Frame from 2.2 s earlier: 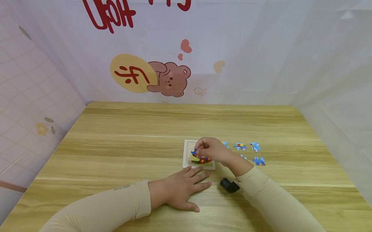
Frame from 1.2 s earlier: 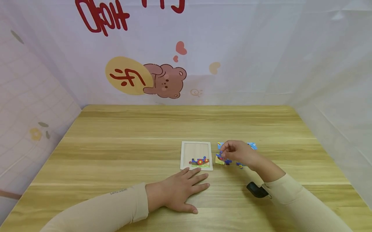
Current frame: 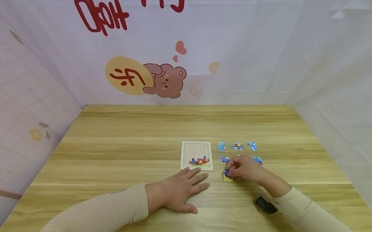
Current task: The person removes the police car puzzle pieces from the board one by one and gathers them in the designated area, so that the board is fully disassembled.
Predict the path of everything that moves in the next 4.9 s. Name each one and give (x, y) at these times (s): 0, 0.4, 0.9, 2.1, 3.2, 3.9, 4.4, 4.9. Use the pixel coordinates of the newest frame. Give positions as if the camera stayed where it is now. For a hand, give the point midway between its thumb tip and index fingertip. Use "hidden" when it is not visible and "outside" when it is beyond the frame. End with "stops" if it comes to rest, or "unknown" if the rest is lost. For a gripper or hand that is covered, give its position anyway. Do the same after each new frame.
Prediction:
right hand: (228, 175) (227, 176) (227, 177) (213, 158) (195, 162) stops

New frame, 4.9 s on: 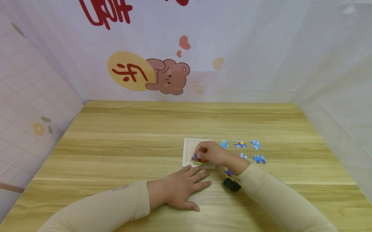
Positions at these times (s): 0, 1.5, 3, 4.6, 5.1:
red, blue and green edge puzzle piece: (199, 160) (231, 160) (246, 176) stops
right hand: (197, 158) (232, 156) (246, 175) (242, 177) (241, 175)

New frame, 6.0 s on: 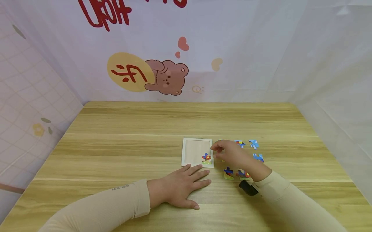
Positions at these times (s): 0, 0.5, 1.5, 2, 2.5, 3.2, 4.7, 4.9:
multicolored corner puzzle piece: (206, 159) (206, 159) (204, 159) (205, 159) (205, 160) (205, 159) (237, 156) (243, 160)
right hand: (214, 155) (206, 158) (204, 160) (204, 160) (204, 162) (204, 160) (236, 153) (243, 158)

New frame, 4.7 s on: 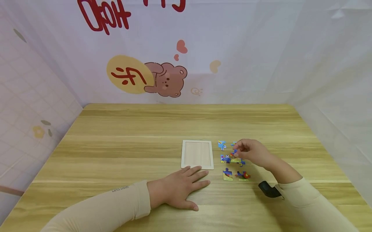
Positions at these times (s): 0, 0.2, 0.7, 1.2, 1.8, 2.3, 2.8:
multicolored corner puzzle piece: (235, 157) (242, 161) (255, 172) (262, 175) stops
right hand: (235, 154) (241, 159) (253, 170) (260, 173) stops

